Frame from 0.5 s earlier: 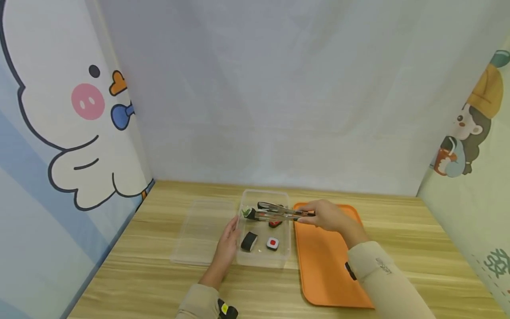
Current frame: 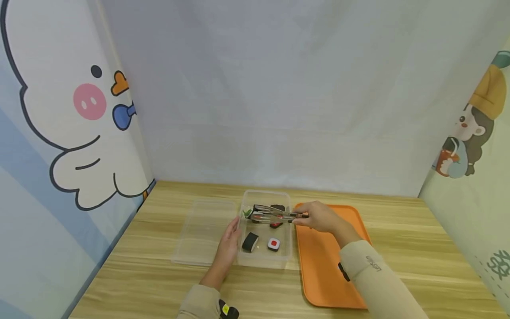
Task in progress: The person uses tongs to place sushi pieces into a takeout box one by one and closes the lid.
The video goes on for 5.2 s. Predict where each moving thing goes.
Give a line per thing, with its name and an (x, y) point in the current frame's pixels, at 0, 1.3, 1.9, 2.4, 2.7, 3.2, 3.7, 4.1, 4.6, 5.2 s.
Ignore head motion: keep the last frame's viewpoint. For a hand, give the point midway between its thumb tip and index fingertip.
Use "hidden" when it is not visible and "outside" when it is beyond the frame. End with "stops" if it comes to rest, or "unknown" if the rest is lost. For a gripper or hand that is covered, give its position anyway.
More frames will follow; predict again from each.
metal tongs: (280, 215) (300, 210) (331, 201) (368, 210) (386, 221) (389, 233) (388, 234) (388, 234) (387, 230) (392, 242)
sushi roll with orange center: (257, 214) (256, 227) stops
right hand: (287, 215) (305, 215) (332, 208) (362, 216) (377, 224) (380, 233) (380, 233) (379, 234) (372, 218) (307, 197)

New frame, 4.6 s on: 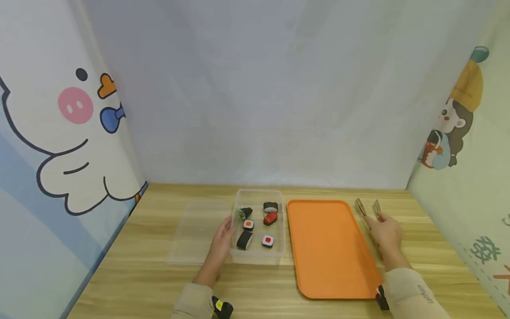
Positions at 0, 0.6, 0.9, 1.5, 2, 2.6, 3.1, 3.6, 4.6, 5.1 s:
metal tongs: (375, 222) (378, 234) stops
clear plastic lid: (199, 231) (199, 231) (199, 231) (199, 231) (199, 231) (201, 230) (200, 230) (195, 227) (191, 224) (187, 217)
left hand: (231, 217) (208, 215) (194, 214) (181, 219) (180, 222) (181, 228) (178, 232) (175, 227) (170, 224) (166, 218)
right hand: (361, 212) (297, 194) (262, 196) (224, 210) (212, 222) (211, 230) (213, 234) (209, 232) (206, 229) (209, 220)

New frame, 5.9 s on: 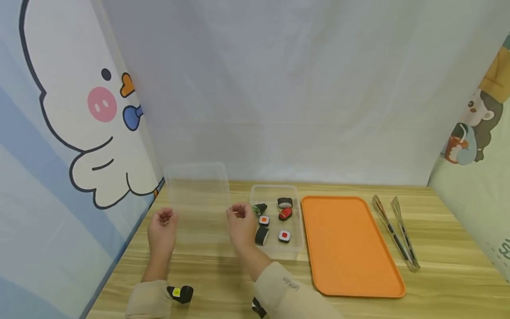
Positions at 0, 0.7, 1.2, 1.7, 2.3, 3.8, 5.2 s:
clear plastic lid: (199, 204) (205, 207) (218, 210) (224, 210) (239, 206) (273, 215) (274, 218)
left hand: (177, 209) (184, 206) (192, 201) (196, 201) (209, 200) (249, 208) (258, 192)
right hand: (229, 206) (240, 202) (247, 197) (250, 195) (265, 193) (288, 209) unknown

